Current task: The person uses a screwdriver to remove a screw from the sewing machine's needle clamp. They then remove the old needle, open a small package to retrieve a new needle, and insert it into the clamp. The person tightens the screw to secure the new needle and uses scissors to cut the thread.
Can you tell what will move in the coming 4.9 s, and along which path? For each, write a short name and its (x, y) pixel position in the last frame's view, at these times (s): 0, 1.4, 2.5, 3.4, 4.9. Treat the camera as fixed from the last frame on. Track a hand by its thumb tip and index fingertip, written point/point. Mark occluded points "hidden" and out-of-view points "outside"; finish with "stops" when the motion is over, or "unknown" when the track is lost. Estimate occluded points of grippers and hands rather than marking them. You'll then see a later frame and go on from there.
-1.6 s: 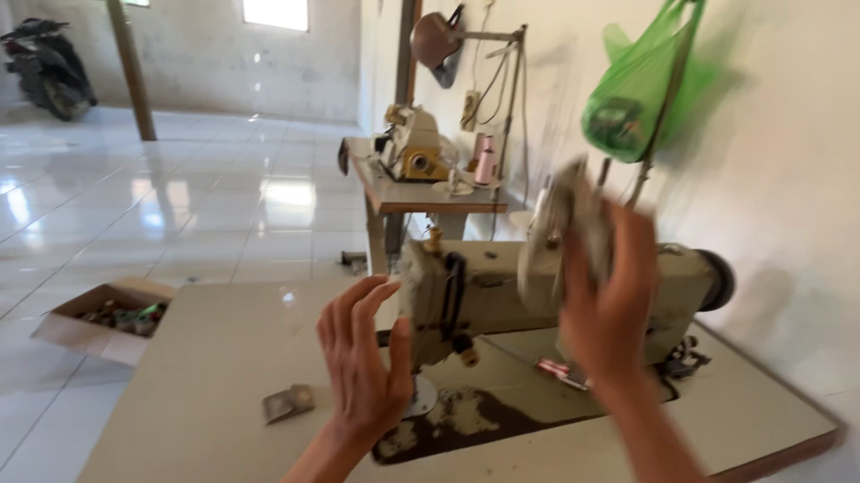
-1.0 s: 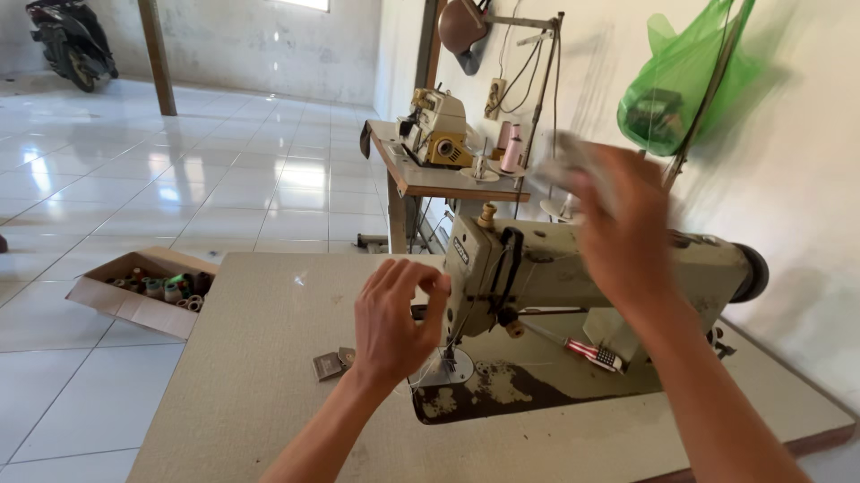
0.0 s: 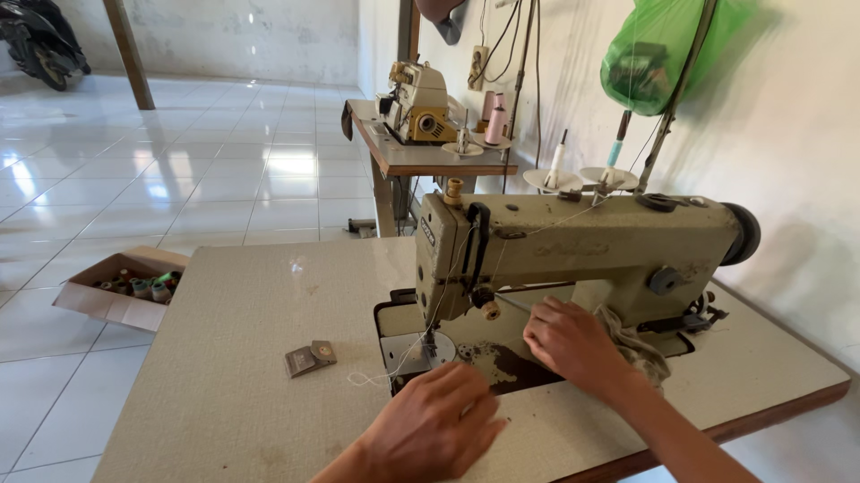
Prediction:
black tailor's scissors: hidden hidden (425, 228) (461, 234) (181, 346)
left hand: (506, 426)/(488, 410) (428, 361)/(431, 356) (236, 274)/(241, 277) (465, 261)/(454, 233) (195, 309)/(196, 322)
right hand: (526, 340)/(534, 338) (452, 372)/(453, 359) (400, 316)/(403, 294) (365, 312)/(367, 288) (251, 394)/(254, 363)

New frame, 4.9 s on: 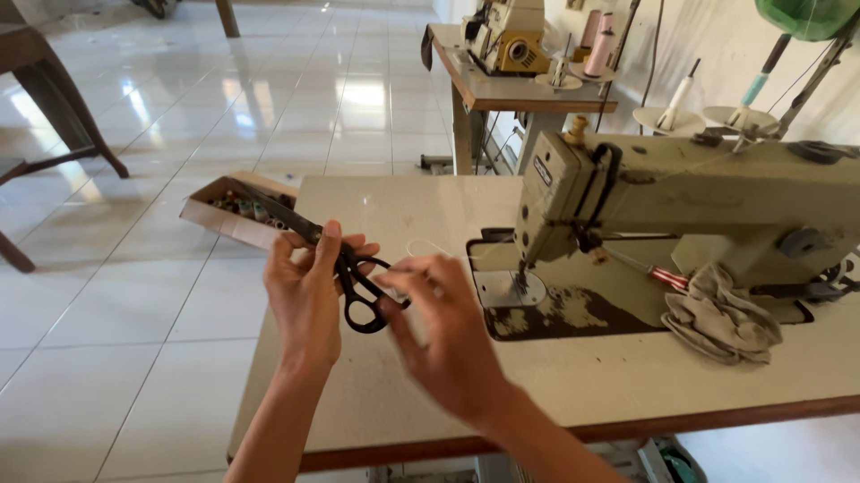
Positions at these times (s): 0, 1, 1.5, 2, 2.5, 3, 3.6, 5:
black tailor's scissors: (329, 255) (672, 367) (538, 377) (339, 378) (220, 377) (195, 352) (229, 346) hidden
white sewing thread: (427, 247) (497, 250) (371, 267) (241, 238) (188, 236) (186, 237) (171, 235) hidden
left hand: (330, 226)/(328, 238) (530, 268)/(507, 248) (353, 270)/(361, 270) (224, 239)/(231, 244) (176, 237)/(184, 241) (175, 243)/(184, 248) (164, 241)/(173, 242) unknown
right hand: (382, 304)/(383, 277) (635, 407)/(697, 435) (541, 400)/(559, 423) (346, 372)/(386, 404) (231, 370)/(287, 402) (208, 345)/(267, 376) (233, 353)/(289, 374) unknown

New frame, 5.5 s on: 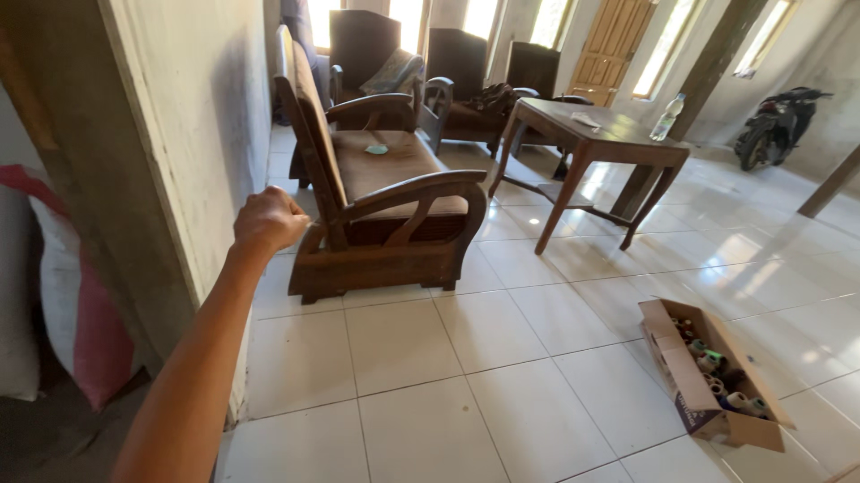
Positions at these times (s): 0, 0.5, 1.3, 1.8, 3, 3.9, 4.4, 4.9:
left hand: (293, 224)/(297, 231) (381, 210)/(362, 199) outside outside outside outside outside outside

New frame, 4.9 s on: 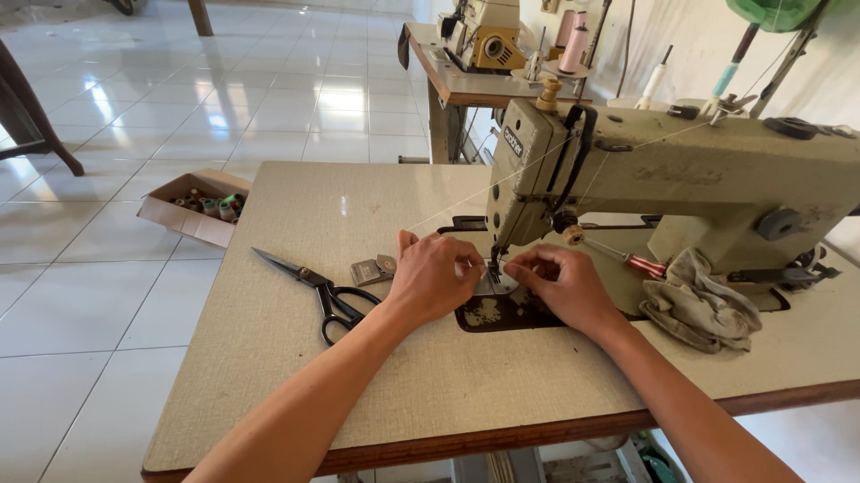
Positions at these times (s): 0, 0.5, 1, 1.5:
white sewing thread: (484, 267) (485, 268) (484, 264) (504, 266)
left hand: (476, 269)/(480, 269) (474, 269)/(479, 270) (476, 267)/(479, 269) (495, 265)/(497, 266)
right hand: (507, 273)/(513, 274) (503, 274)/(511, 274) (549, 262)/(549, 267) outside

